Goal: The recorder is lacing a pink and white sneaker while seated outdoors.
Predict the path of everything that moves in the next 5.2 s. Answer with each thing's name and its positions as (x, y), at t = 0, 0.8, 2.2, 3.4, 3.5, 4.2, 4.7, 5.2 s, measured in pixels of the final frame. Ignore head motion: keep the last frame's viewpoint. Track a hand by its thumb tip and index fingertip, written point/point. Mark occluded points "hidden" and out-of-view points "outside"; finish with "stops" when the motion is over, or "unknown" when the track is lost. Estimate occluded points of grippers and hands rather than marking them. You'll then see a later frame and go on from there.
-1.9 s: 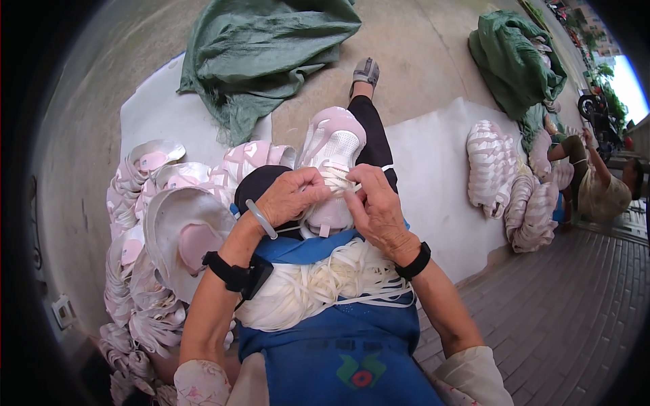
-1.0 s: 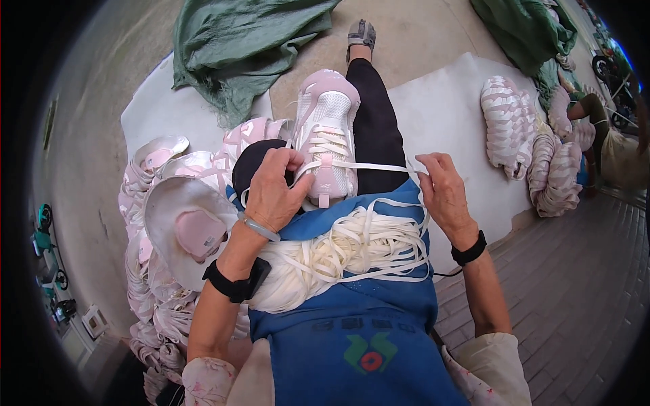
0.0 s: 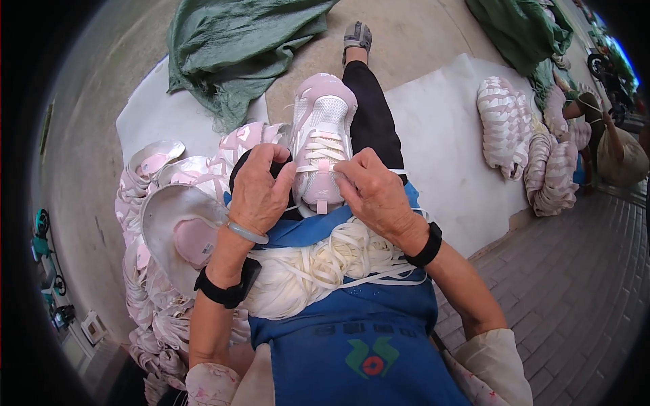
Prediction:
left hand: (292, 170)/(285, 158) (309, 169)/(290, 173) (306, 179)/(308, 175) (299, 184)/(311, 172) (298, 186)/(310, 173) (298, 189)/(308, 175) (296, 187)/(306, 176) (280, 184)/(288, 176)
right hand: (343, 183)/(343, 171) (355, 172)/(354, 162) (356, 159)/(355, 150) (341, 155)/(342, 149) (340, 163)/(343, 156) (343, 179)/(341, 169) (341, 170)/(343, 168) (342, 180)/(343, 175)

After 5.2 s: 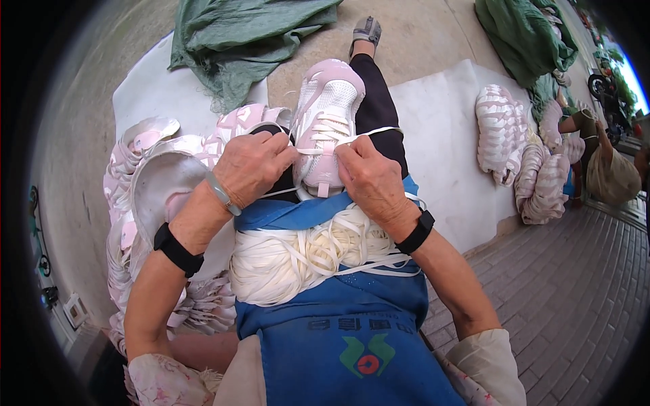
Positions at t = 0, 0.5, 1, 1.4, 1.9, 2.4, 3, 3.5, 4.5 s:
white shoelace: (328, 140) (329, 143) (327, 143) (335, 144) (344, 143) (331, 143) stops
left hand: (283, 164)/(292, 156) (285, 158)/(290, 154) (259, 157)/(258, 151) (79, 189)/(85, 162) (79, 191)/(89, 159) (288, 147)/(284, 147) (285, 130)/(281, 128) (289, 153)/(283, 155) (304, 146)/(298, 144)
right hand: (344, 166)/(346, 161) (362, 166)/(361, 135) (388, 162)/(387, 161) (444, 141)/(431, 138) (541, 156)/(537, 144) (374, 165)/(363, 157) (370, 156)/(367, 153) (359, 159)/(358, 155) (353, 159)/(358, 159)

